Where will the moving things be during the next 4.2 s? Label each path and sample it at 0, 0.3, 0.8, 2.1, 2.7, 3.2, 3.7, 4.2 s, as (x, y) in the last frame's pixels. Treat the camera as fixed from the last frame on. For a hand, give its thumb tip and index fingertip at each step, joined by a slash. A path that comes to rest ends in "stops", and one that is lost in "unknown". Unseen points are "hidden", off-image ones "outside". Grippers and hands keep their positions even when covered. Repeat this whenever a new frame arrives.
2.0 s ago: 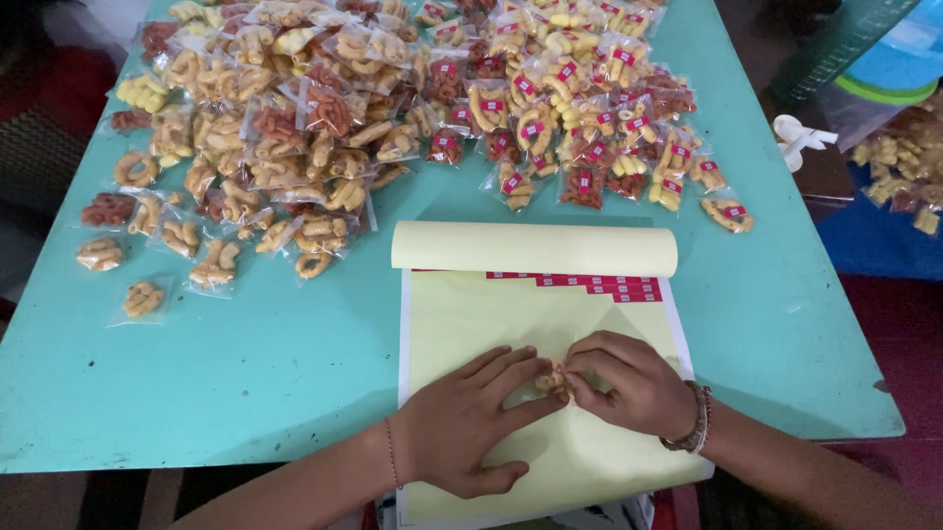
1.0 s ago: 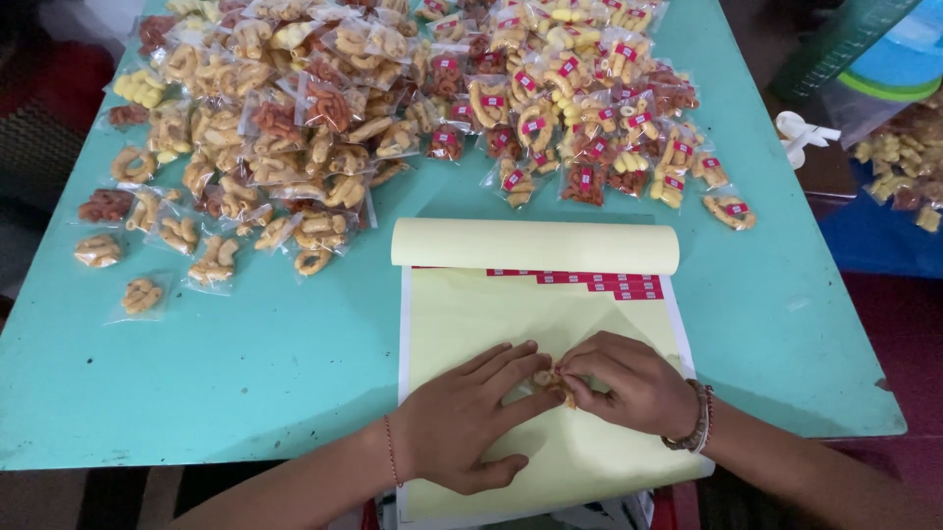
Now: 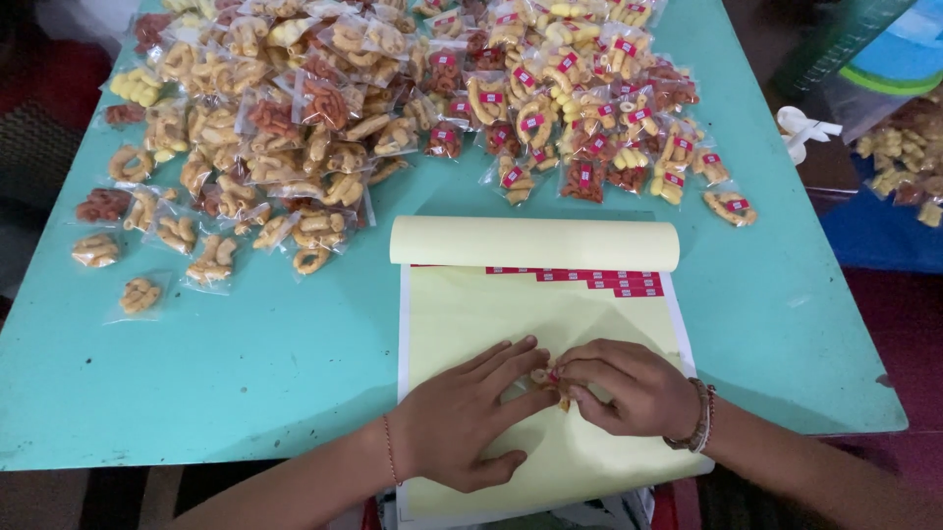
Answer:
right hand: (571, 389)/(561, 375) (580, 382)/(558, 371) (581, 389)/(554, 378) (565, 418)/(545, 379) (574, 422)/(545, 379) (572, 422)/(542, 376) (567, 427)/(539, 378) (567, 436)/(538, 387)

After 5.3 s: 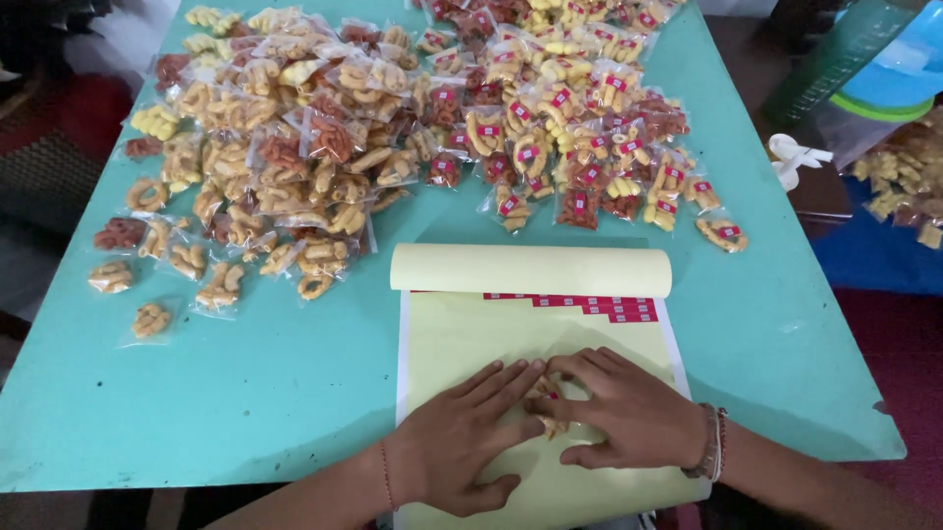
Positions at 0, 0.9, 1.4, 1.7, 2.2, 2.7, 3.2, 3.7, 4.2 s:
small clear packet of tan snacks: (547, 403) (540, 400) (545, 403) (544, 405) (548, 393) (551, 389) (623, 274) (674, 175) (668, 168)
small clear packet of tan snacks: (150, 319) (150, 319) (150, 319) (150, 319) (150, 319) (150, 319) (150, 319) (150, 316) (135, 288)
small red label sticker: (553, 396) (546, 395) (542, 394) (544, 396) (548, 389) (549, 386) (624, 267) (662, 168) (658, 160)
left hand: (514, 482)/(541, 429) (501, 444)/(530, 381) (504, 446)/(532, 384) (514, 458)/(539, 390) (513, 464)/(537, 391) (484, 432)/(512, 371) (140, 323)/(99, 295) (182, 331)/(161, 301) (172, 305)/(139, 255)
right hand: (555, 459)/(531, 405) (554, 422)/(536, 401) (569, 427)/(555, 400) (583, 452)/(548, 402) (558, 437)/(552, 390) (562, 420)/(547, 377) (628, 306)/(623, 255) (656, 199)/(661, 152) (654, 189)/(657, 149)

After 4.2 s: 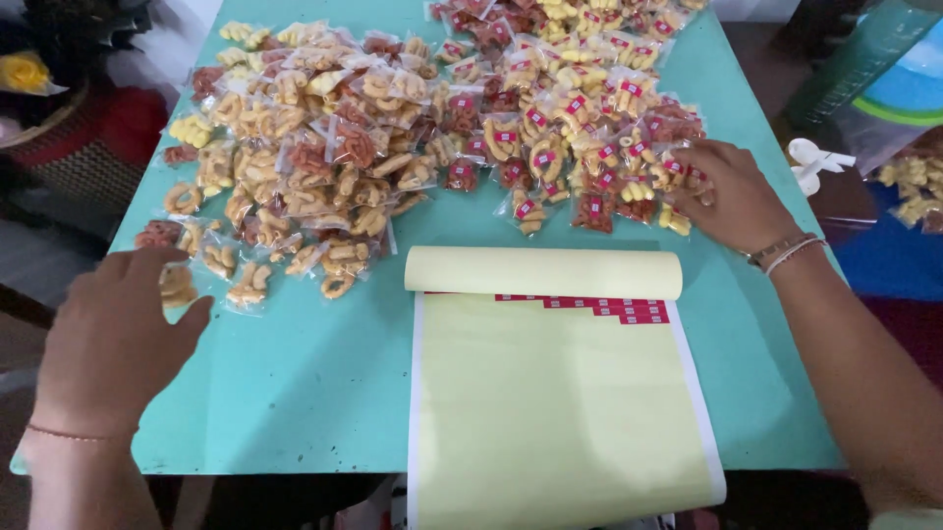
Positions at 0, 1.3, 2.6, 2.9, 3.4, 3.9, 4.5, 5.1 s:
small clear packet of tan snacks: (175, 286) (518, 381) (538, 373) stops
small red label sticker: (673, 166) (696, 174) stops
left hand: (205, 304)/(176, 256) (511, 395)/(520, 377) (513, 449)/(536, 402) stops
right hand: (669, 195)/(673, 156) (624, 320)/(632, 319) (632, 320)/(650, 340) (627, 321)/(648, 340) (633, 321)/(654, 344) (629, 323)/(649, 340) (636, 322)/(653, 343) (628, 321)/(647, 337)

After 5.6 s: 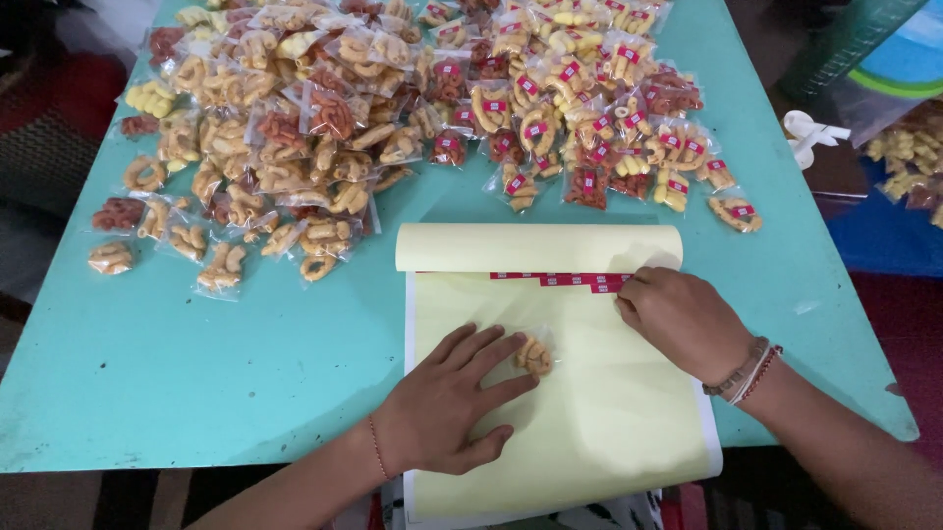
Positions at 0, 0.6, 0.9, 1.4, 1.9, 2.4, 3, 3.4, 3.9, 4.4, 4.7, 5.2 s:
small red label sticker: hidden hidden (627, 296) hidden hidden hidden (641, 289) (601, 311) (547, 341) (556, 338) stops
left hand: (509, 431)/(533, 384) (507, 431)/(532, 383) (507, 430)/(531, 383) (507, 430)/(534, 383) (507, 429)/(532, 383) (508, 430)/(533, 383) (510, 432)/(536, 381) (510, 424)/(548, 373) (504, 425)/(554, 373) (503, 426)/(540, 364) stops
right hand: (623, 299)/(645, 320) (631, 298)/(649, 320) (634, 297)/(632, 303) (624, 305)/(629, 310) (632, 294)/(645, 315) (629, 297)/(646, 310) (642, 292)/(652, 298) (585, 331)/(592, 334) (557, 357)/(560, 350) (565, 350)/(564, 340) stops

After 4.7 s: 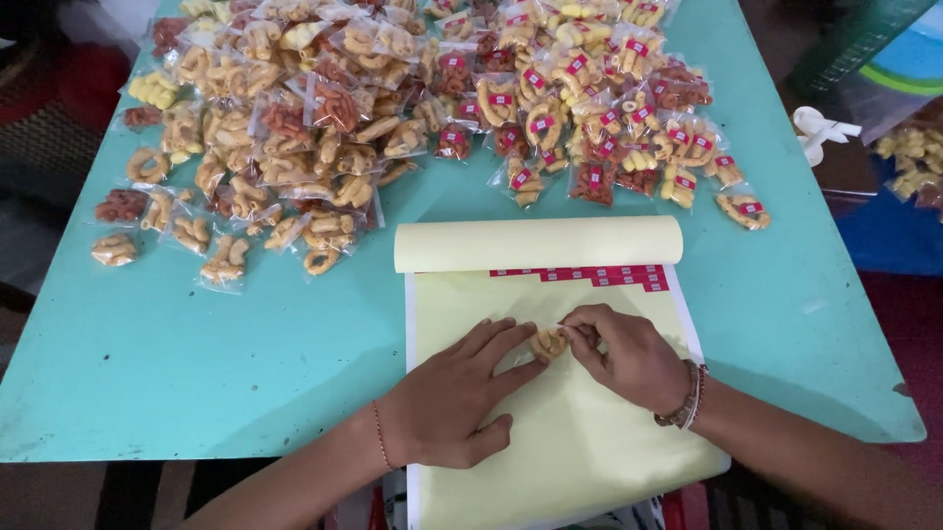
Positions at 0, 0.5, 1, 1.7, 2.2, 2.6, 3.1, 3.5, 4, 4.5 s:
small red label sticker: (561, 327) (558, 331) (554, 336) (552, 340) stops
right hand: (571, 338)/(569, 327) (569, 344)/(568, 334) (568, 350)/(565, 335) (565, 356)/(562, 346) (563, 354)/(563, 347) (563, 354)/(562, 347) (559, 355)/(562, 348) (559, 355)/(559, 347) (559, 360)/(555, 349) (557, 358)/(551, 349)

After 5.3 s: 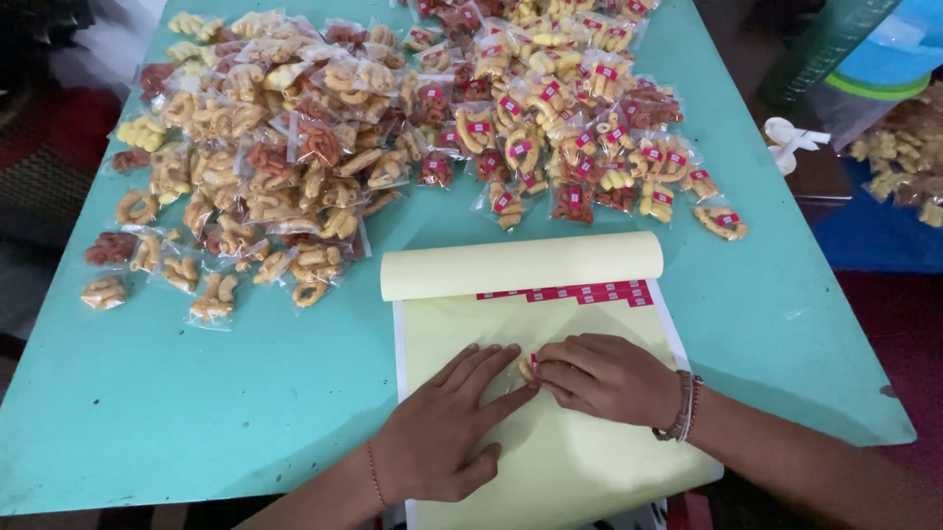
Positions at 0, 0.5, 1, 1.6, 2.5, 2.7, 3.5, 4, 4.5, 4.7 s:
clear packet of curved tan snacks: (273, 266) (273, 266) (273, 266) (273, 266) (273, 266) (273, 266) (271, 260) (304, 259) (481, 363) (484, 358)
left hand: (491, 452)/(538, 387) (491, 457)/(542, 401) (494, 454)/(538, 396) (499, 450)/(536, 388) (497, 446)/(530, 387) (438, 373)/(454, 329) (261, 277)/(280, 254) (275, 281)/(285, 258) (452, 357)/(460, 346) (460, 355)/(463, 335)
right hand: (544, 379)/(538, 368) (543, 381)/(538, 374) (553, 426)/(534, 381) (558, 434)/(539, 380) (555, 441)/(530, 370) (550, 441)/(531, 369) (663, 240)/(660, 233) (681, 225)/(676, 218) (589, 312)/(599, 302) (578, 309)/(595, 296)

